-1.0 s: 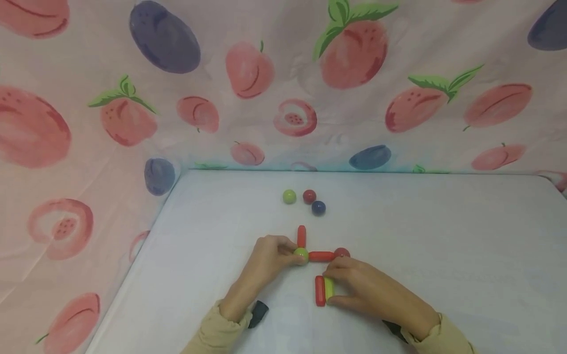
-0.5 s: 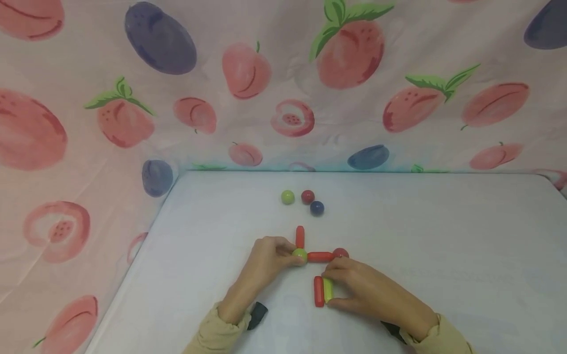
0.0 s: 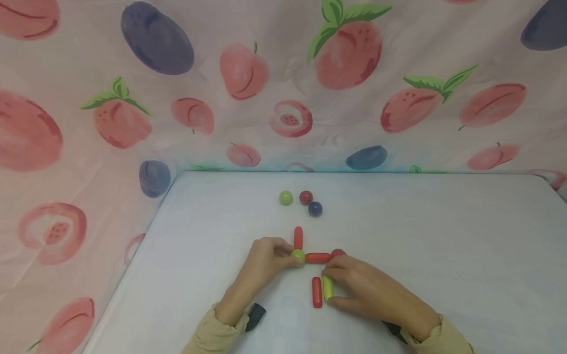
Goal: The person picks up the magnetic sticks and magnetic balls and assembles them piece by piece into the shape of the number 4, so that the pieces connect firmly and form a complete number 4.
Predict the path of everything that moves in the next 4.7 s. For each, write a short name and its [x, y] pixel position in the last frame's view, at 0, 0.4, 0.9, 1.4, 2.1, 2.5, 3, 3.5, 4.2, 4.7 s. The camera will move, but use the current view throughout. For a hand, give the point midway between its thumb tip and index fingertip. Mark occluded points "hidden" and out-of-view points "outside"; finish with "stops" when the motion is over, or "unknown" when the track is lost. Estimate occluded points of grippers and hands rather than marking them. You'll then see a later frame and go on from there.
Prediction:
yellow-green magnetic stick: [327, 287] [328, 274] [333, 257] [337, 244] [337, 238] stops
right hand: [326, 289] [326, 276] [331, 258] [336, 246] [338, 240] [338, 240] [336, 239] [337, 239] [328, 229] [321, 221]

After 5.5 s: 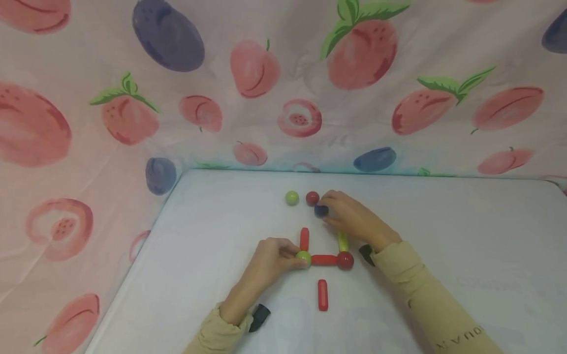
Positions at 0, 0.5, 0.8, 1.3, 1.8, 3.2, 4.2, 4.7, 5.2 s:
blue magnetic ball: [322, 210] [321, 211] [322, 211] [315, 212] [310, 214] [303, 221] stops
right hand: [322, 216] [320, 213] [321, 214] [315, 215] [310, 216] [303, 223] [296, 206] [292, 203] [291, 203]

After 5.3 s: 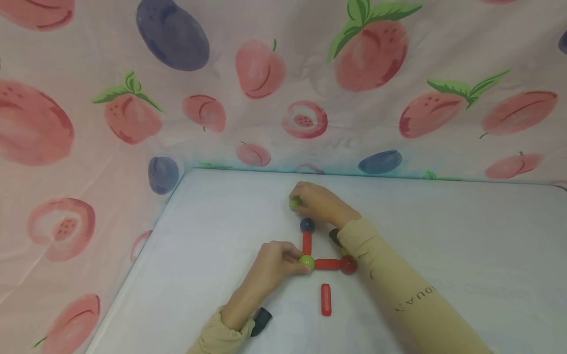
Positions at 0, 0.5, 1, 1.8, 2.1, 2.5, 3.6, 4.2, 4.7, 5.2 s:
yellow-green magnetic ball: [295, 203] [295, 209] [299, 209] [314, 211] [324, 213] [335, 219] [344, 226] stops
left hand: [310, 264] [310, 264] [310, 264] [310, 264] [311, 264] [310, 265] [310, 265] [311, 263] [330, 254] [350, 263]
right hand: [295, 205] [295, 209] [300, 209] [313, 214] [322, 218] [334, 221] [344, 224] stops

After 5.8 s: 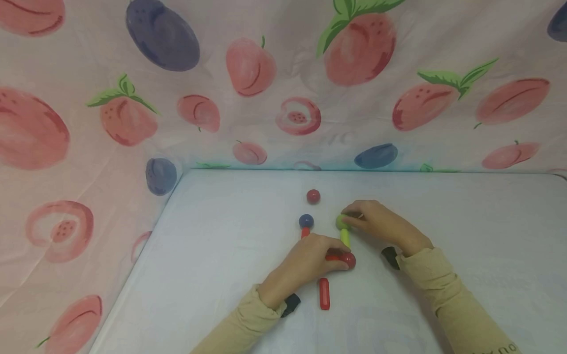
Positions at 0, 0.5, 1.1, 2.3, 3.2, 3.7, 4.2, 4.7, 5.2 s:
left hand: [350, 260] [350, 259] [344, 255] [309, 255] stops
right hand: [343, 220] [344, 219] [344, 220] [347, 243] [340, 261] [338, 269] [328, 287] [324, 296] [323, 296]

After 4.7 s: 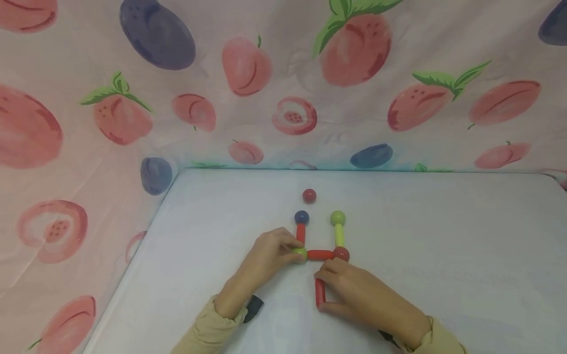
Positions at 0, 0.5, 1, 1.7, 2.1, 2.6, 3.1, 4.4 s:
red magnetic stick: [320, 292] [320, 293] [321, 291] [330, 283] [337, 278] [341, 276] stops
right hand: [320, 295] [319, 295] [320, 294] [328, 286] [334, 280] [338, 278] stops

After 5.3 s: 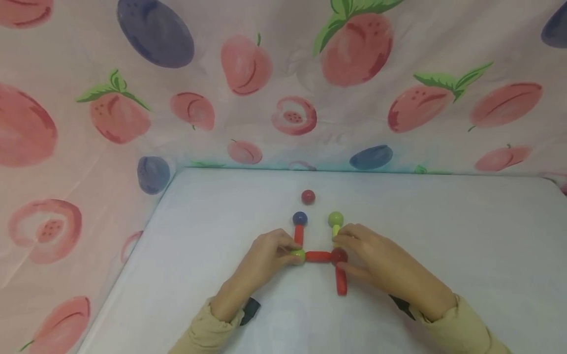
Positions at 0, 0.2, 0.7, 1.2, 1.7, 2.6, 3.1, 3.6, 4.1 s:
right hand: [337, 257] [334, 250] [331, 233] [322, 222] [315, 211] [309, 205] stops

